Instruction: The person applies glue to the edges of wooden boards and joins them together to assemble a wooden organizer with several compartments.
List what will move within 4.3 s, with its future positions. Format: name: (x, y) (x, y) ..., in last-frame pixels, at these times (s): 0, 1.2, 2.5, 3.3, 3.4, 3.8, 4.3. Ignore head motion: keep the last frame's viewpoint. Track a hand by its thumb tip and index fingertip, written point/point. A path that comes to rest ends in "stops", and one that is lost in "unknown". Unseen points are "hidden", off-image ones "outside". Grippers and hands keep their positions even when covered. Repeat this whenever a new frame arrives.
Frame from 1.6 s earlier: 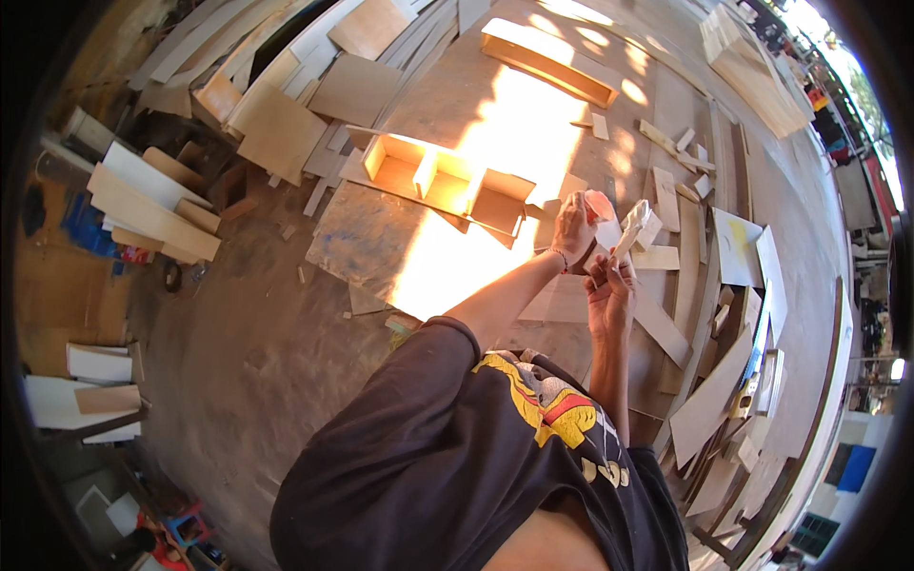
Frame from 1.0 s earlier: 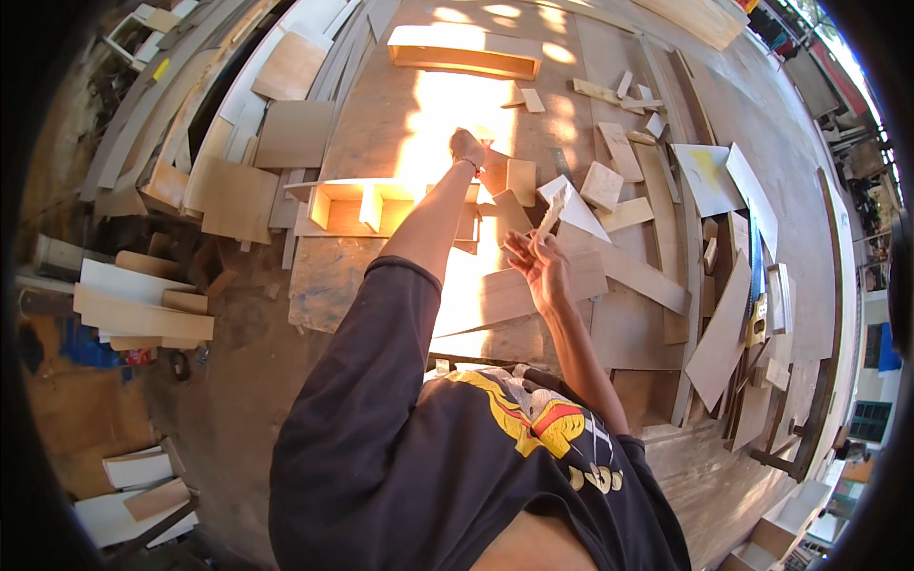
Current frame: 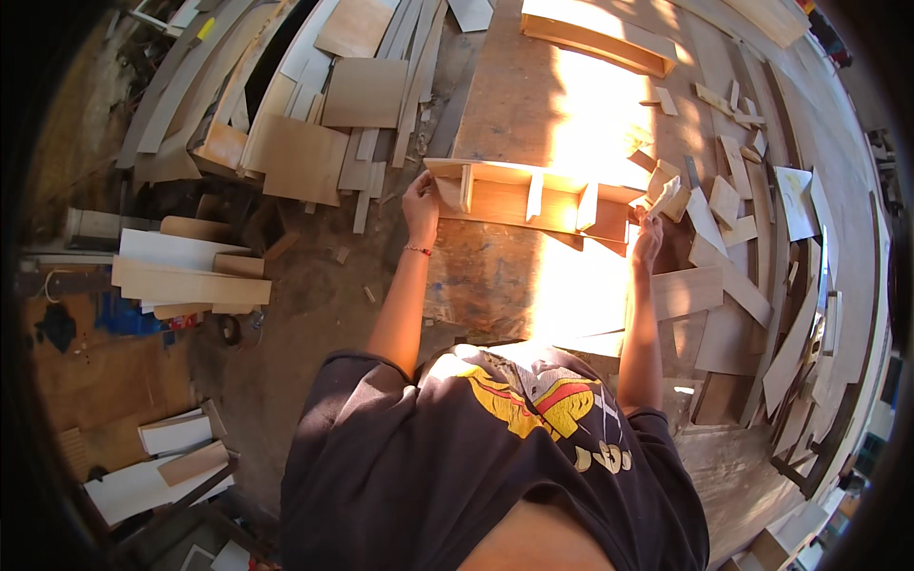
wooden organizer with compartments: (534, 198) (529, 197) (531, 199) (537, 201) (535, 199) (515, 199) (507, 195)
wooden glue stick with white tip: (663, 198) (648, 198) (615, 181) (529, 179) (526, 178) (505, 178) (464, 168)
left hand: (432, 180)/(430, 170) (421, 193)/(425, 176) (429, 189)/(430, 173) (447, 184)/(424, 155) (447, 184)/(424, 156) (443, 190)/(420, 165) (444, 201)/(434, 167)
right hand: (645, 213)/(639, 207) (633, 211)/(628, 207) (625, 202)/(618, 198) (543, 204)/(550, 187) (538, 205)/(547, 187) (524, 203)/(525, 182) (483, 178)/(475, 169)

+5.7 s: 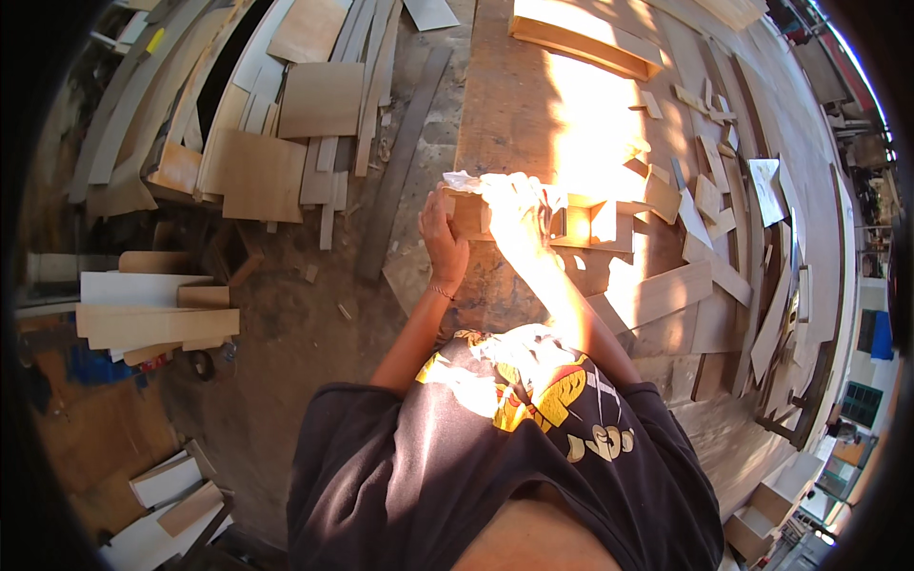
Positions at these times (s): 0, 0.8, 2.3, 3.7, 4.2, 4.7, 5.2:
wooden glue stick with white tip: (474, 184) (533, 187) (474, 152) (465, 210) (480, 210) (454, 207) (459, 201)
left hand: (449, 219)/(441, 186) (449, 220)/(439, 187) (449, 197)/(442, 185) stops
right hand: (494, 192)/(489, 180) (549, 208)/(557, 189) (509, 173)/(490, 162) (498, 216)/(500, 182) (515, 231)/(523, 196) (484, 216)/(495, 182) (488, 214)/(500, 183)

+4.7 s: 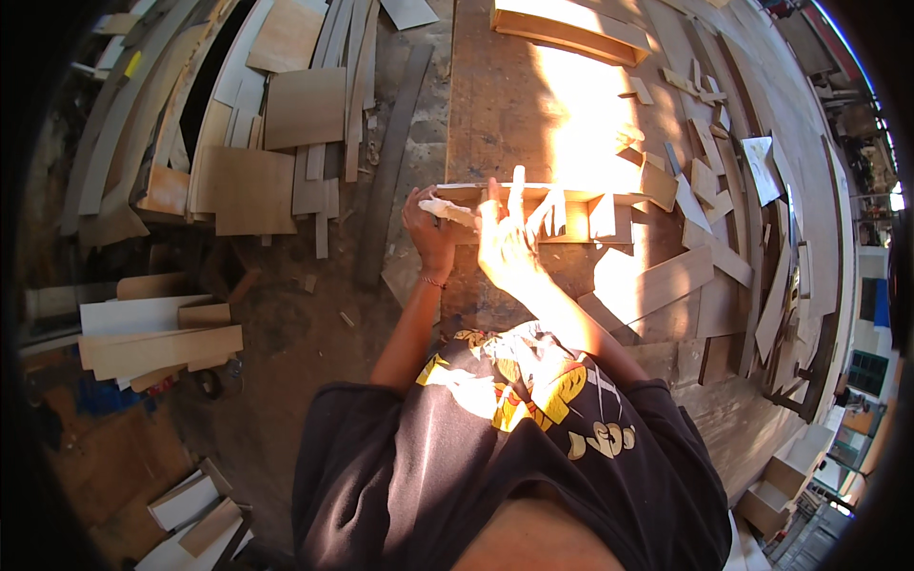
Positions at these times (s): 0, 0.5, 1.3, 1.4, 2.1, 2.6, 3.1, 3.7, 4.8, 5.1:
wooden glue stick with white tip: (451, 213) (456, 207) (429, 207) (420, 217) (487, 206) (488, 211) (498, 190) (489, 198) (506, 192) (495, 202)
right hand: (483, 220)/(491, 185) (486, 218)/(496, 186) (462, 211)/(467, 205) (455, 220)/(457, 211) (510, 220)/(533, 177) (512, 226)/(525, 189) (514, 208)/(520, 173) (507, 225)/(512, 201) (533, 212)/(536, 197) (526, 221)/(530, 206)

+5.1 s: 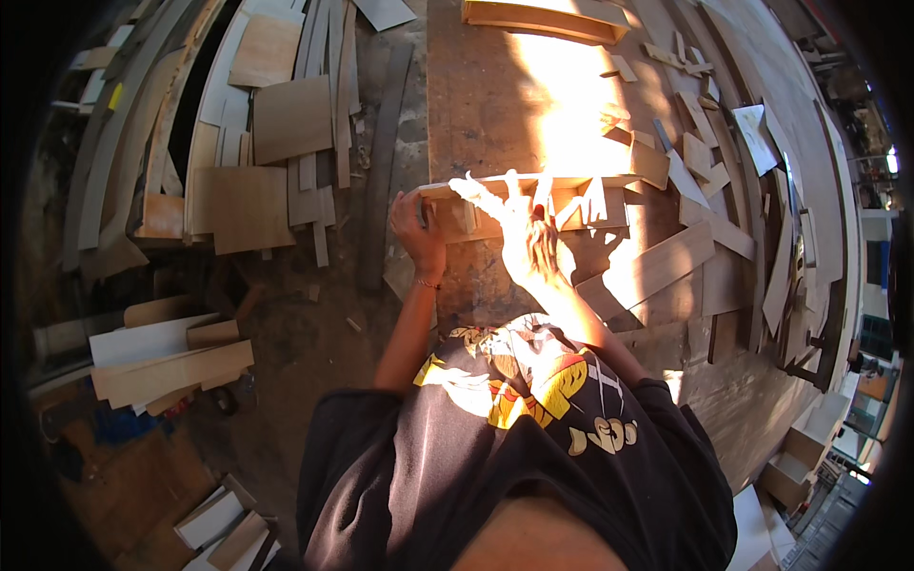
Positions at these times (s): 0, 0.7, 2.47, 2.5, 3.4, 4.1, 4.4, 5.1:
wooden glue stick with white tip: (480, 197) (502, 179) (556, 155) (555, 156) (510, 162) (502, 161) (512, 145) (525, 148)
left hand: (428, 202)/(421, 190) (428, 202)/(421, 190) (514, 249)/(519, 226) (517, 247)/(520, 225) (515, 238)/(510, 222) unknown
right hand: (514, 213)/(516, 198) (530, 201)/(534, 191) (580, 143)/(573, 137) (578, 141)/(571, 135) (520, 133)/(513, 138) (516, 135)/(503, 138) (521, 142)/(512, 142) (535, 149)/(540, 154)

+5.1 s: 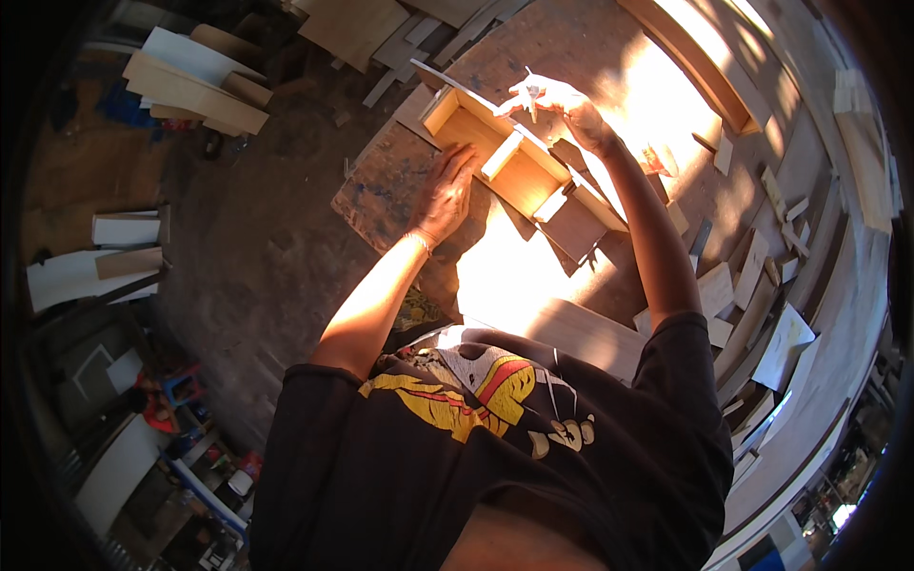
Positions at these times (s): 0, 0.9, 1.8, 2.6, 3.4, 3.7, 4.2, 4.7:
wooden glue stick with white tip: (531, 96) (556, 115) (565, 131) (543, 122) (563, 123) (565, 128) (552, 181) (545, 184)
right hand: (539, 104)/(543, 114) (567, 125)/(556, 127) (585, 137)/(573, 134) (566, 117)/(556, 115) (576, 147)/(568, 142) (581, 147)/(585, 155) (588, 185)/(588, 173) (582, 182)/(579, 167)

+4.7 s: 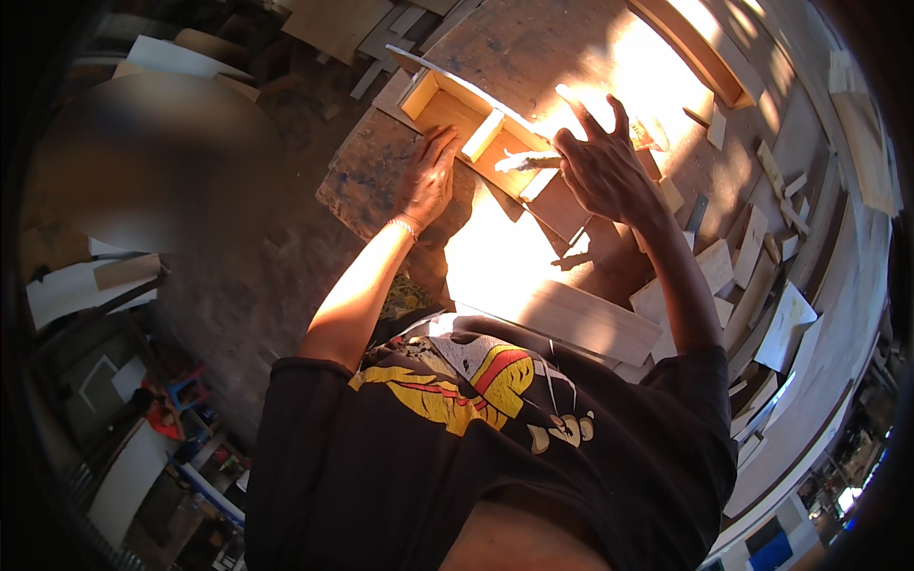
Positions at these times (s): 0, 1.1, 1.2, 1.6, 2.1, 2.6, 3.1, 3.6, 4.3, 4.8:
wooden glue stick with white tip: (530, 161) (528, 160) (519, 155) (545, 172) (522, 127) (513, 93) (540, 183) (564, 190) (564, 192) (575, 198)
right hand: (568, 158)/(564, 142) (566, 158)/(559, 139) (559, 158)/(552, 137) (580, 162)/(577, 150) (554, 133)/(552, 130) (541, 114)/(532, 102) (577, 181)/(574, 171) (600, 191)/(592, 169) (600, 192)/(594, 179) (609, 196)/(601, 177)

